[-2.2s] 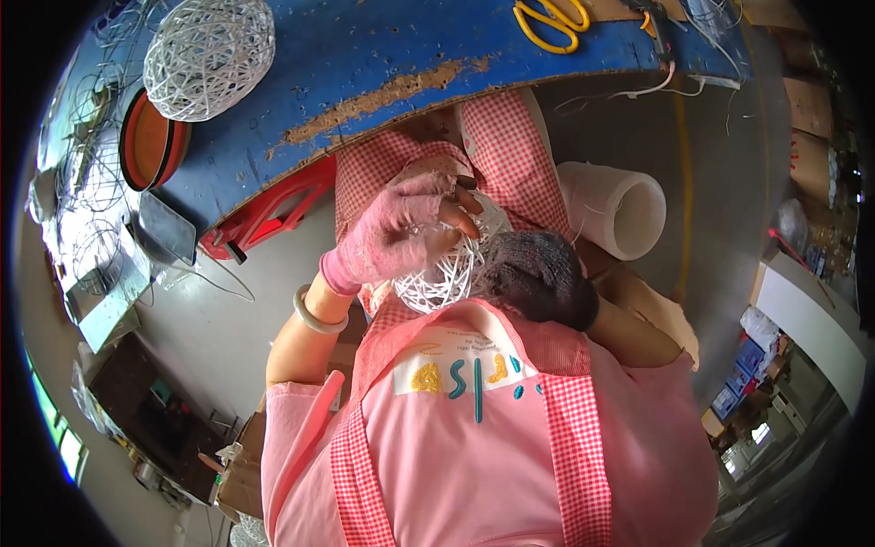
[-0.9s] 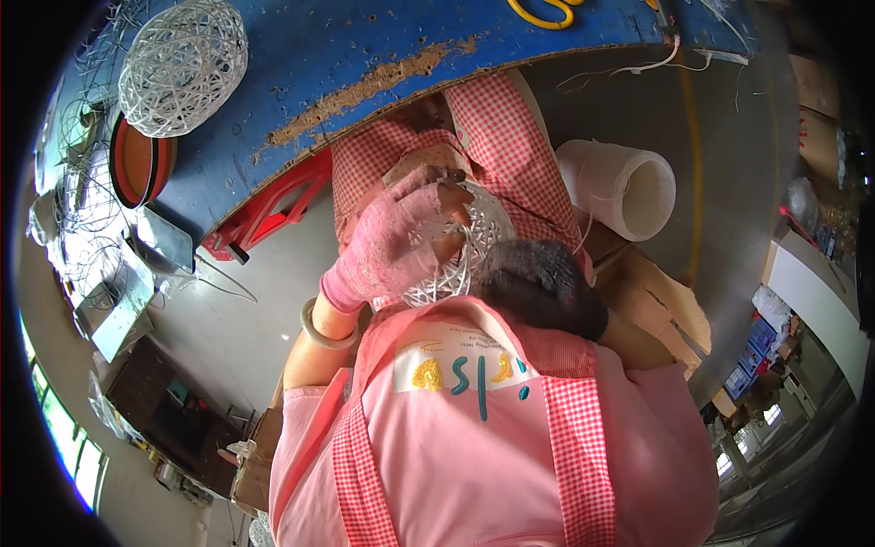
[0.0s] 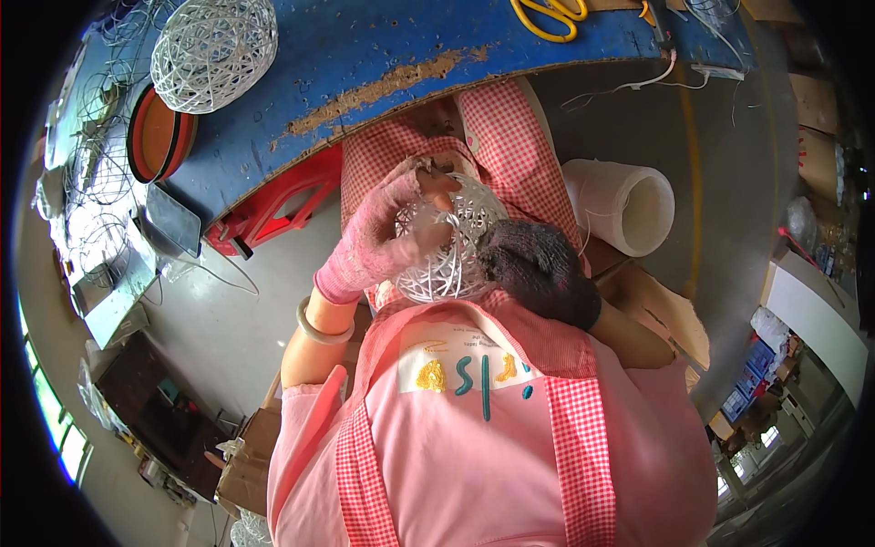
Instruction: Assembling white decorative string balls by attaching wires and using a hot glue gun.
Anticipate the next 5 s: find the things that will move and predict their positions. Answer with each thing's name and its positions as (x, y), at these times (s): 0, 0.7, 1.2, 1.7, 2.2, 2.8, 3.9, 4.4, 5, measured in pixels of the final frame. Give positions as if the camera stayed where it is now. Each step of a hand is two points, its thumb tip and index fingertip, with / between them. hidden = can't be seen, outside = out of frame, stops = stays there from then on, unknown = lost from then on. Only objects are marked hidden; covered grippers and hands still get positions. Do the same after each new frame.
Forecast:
white string ball: (446, 239) (419, 161) outside (371, 2) (364, 5) (372, 6) outside hidden hidden
yellow-handled scissors: (545, 12) (545, 12) (545, 12) (526, 5) outside outside outside (540, 1) (540, 1)
left hand: (453, 231)/(455, 212) (424, 139)/(416, 124) outside outside outside outside outside unknown
right hand: (497, 272)/(491, 256) (508, 181)/(509, 189) (605, 72)/(599, 65) (541, 19)/(552, 0) (538, 8)/outside (529, 13)/outside (499, 15)/outside (614, 194)/(632, 189) (585, 174)/(587, 167)

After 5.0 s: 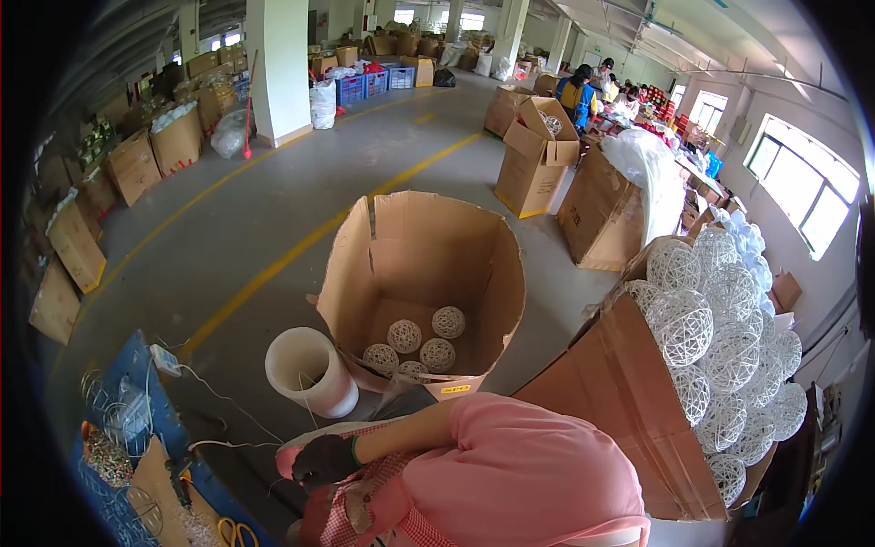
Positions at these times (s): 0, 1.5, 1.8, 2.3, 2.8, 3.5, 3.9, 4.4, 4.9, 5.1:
hot glue gun: (179, 479) (179, 479) (188, 485) (214, 497) outside outside outside outside stops
right hand: (315, 488)/(311, 482) (220, 437)/(224, 442) (193, 469)/(186, 449) (229, 490)/(230, 492) (245, 527)/(261, 541) outside/(267, 545) (272, 543)/(270, 542) outside (238, 543)/(249, 546) outside

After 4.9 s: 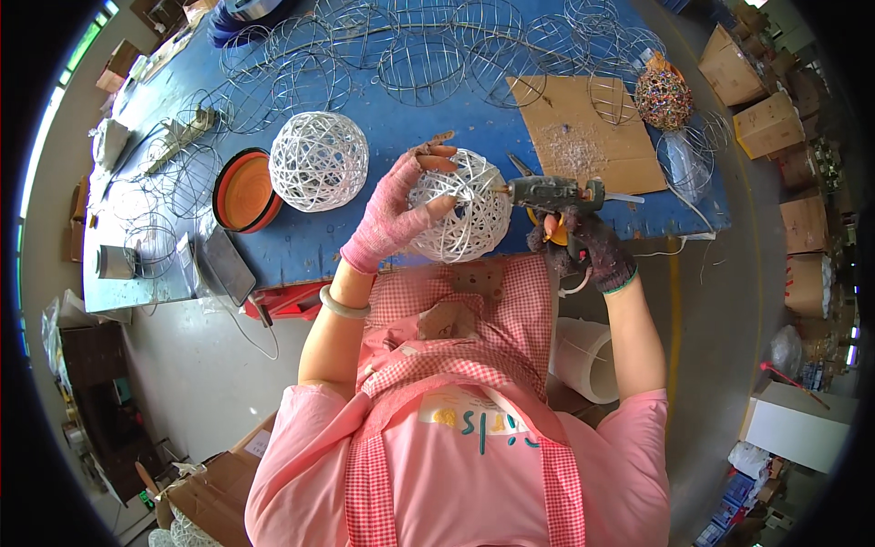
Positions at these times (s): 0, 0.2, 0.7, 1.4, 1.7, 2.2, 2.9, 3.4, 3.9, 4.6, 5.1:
hot glue gun: (551, 194) (541, 195) (520, 236) (504, 239) (505, 245) (523, 227) (530, 249) (513, 258) (530, 269) (536, 247) (533, 259)
left hand: (460, 204)/(461, 171) (461, 203)/(459, 170) (462, 211)/(462, 166) (443, 184)/(460, 163) (446, 186)/(464, 163) (446, 184)/(463, 163) (443, 175)/(463, 156) (451, 176)/(467, 154) (452, 174)/(467, 152) (439, 171)/(450, 151) (438, 168)/(451, 149)
right hand: (585, 221)/(570, 222) (563, 216)/(551, 222) (518, 272)/(538, 253) (506, 267)/(526, 256) (507, 272)/(527, 260) (535, 250)/(526, 243) (531, 284)/(522, 267) (504, 290)/(517, 272) (560, 281)/(525, 269) (529, 289)/(533, 259) (535, 287)/(526, 281)

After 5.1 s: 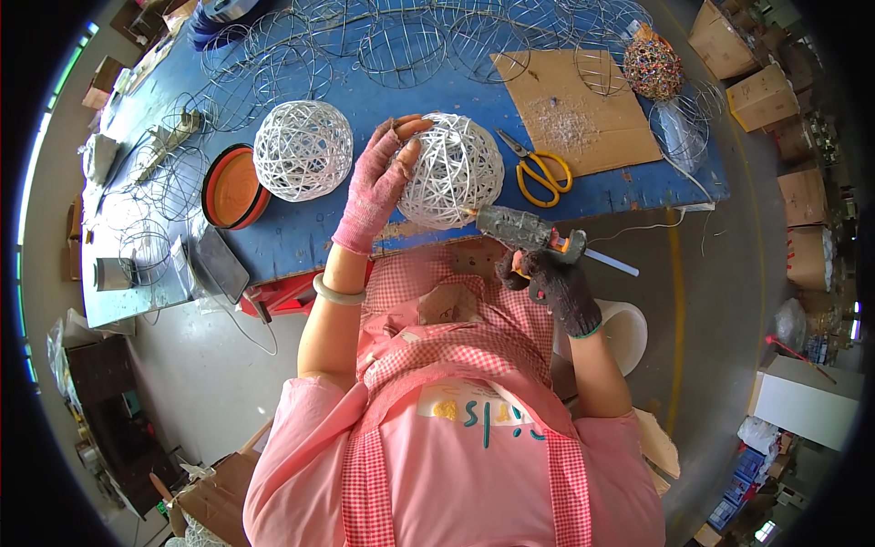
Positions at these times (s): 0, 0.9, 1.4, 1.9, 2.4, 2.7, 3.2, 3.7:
white string ball: (447, 171) (446, 170) (439, 182) (496, 170) (510, 173) (513, 176) (510, 175) (481, 159)
hot glue gun: (526, 232) (529, 232) (539, 174) (593, 166) (598, 175) (595, 177) (591, 178) (583, 201)
left hand: (423, 146)/(436, 126) (420, 144)/(433, 125) (394, 182)/(385, 180) (454, 160)/(450, 158) (471, 167)/(464, 167) (464, 170)/(464, 172) (459, 174)/(465, 171) (429, 167)/(436, 161)
right hand: (532, 263)/(522, 257) (538, 254)/(534, 246) (542, 196)/(532, 188) (602, 189)/(583, 182) (601, 187)/(588, 185) (598, 190)/(585, 187) (595, 190)/(575, 191) (575, 210)/(565, 204)

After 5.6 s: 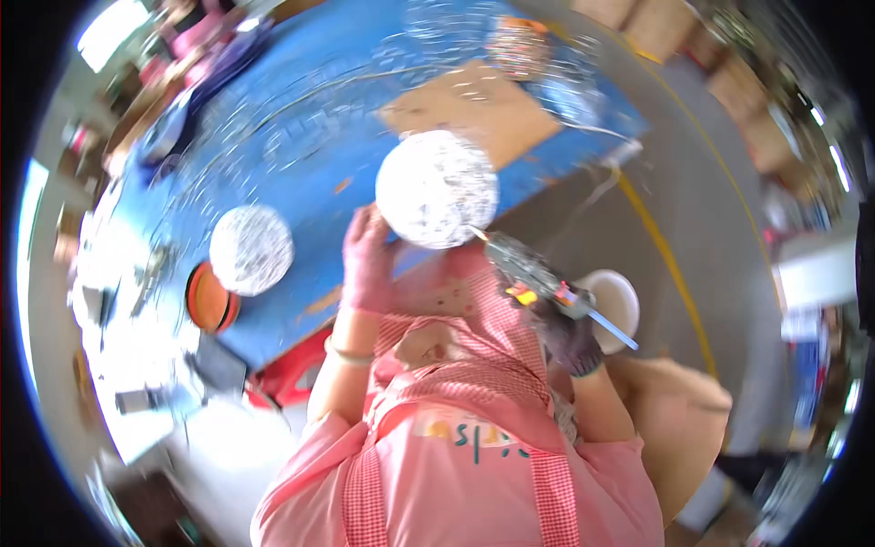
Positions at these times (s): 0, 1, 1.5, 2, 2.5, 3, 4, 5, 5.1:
white string ball: (436, 189) (408, 197) (407, 195) (407, 192) (413, 192) (410, 193) (426, 183) (421, 182) (417, 180)
hot glue gun: (533, 275) (498, 240) (485, 236) (492, 237) (491, 234) (484, 237) (514, 244) (500, 255) (514, 246)
left hand: (394, 218)/(397, 205) (355, 218)/(369, 207) (352, 218)/(366, 205) (355, 216)/(368, 205) (365, 212)/(374, 202) (364, 215)/(371, 205) (380, 205)/(395, 202) (369, 212)/(392, 202) (368, 214)/(390, 204)
right hand: (569, 285)/(535, 281) (491, 276)/(501, 252) (482, 271)/(493, 248) (490, 273)/(496, 241) (487, 261)/(490, 248) (481, 265)/(485, 249) (543, 249)/(519, 243) (506, 275)/(506, 264) (526, 262)/(513, 253)

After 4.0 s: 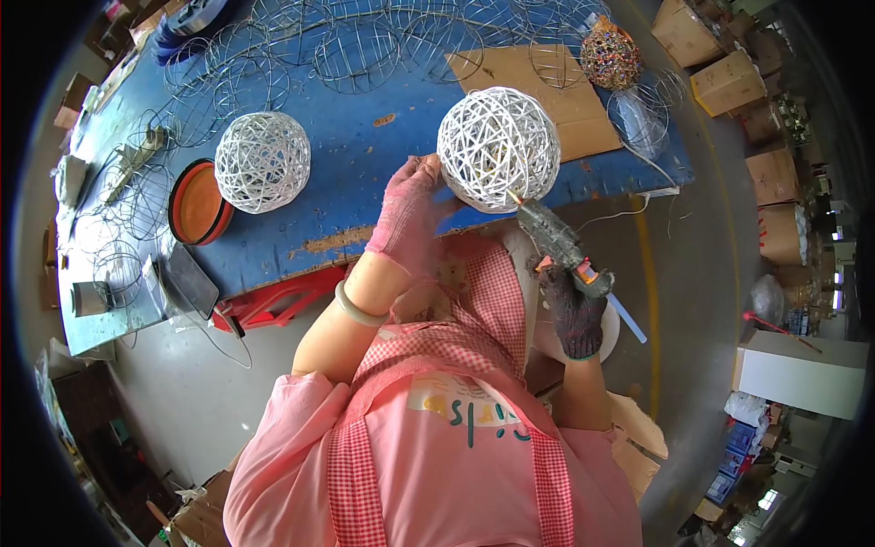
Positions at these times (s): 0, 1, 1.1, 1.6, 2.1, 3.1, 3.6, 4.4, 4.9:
white string ball: (498, 149) (490, 144) (484, 140) (487, 139) (477, 137) (464, 143) (465, 168) (450, 186) (449, 204)
hot glue gun: (559, 245) (546, 252) (563, 249) (556, 246) (568, 248) (570, 258) (575, 242) (565, 249) (577, 259)
left hand: (442, 152)/(455, 154) (424, 154)/(450, 153) (420, 156)/(445, 153) (426, 160)/(447, 155) (427, 153)/(450, 148) (421, 161)/(445, 152) (433, 188)/(441, 163) (424, 194)/(433, 169) (417, 191)/(431, 173)
right hand: (586, 262)/(564, 246) (545, 275)/(546, 262) (572, 271)/(556, 254) (549, 268)/(552, 248) (621, 265)/(578, 245) (589, 276)/(577, 263) (556, 269)/(565, 255) (561, 281)/(566, 263) (559, 294)/(572, 268)

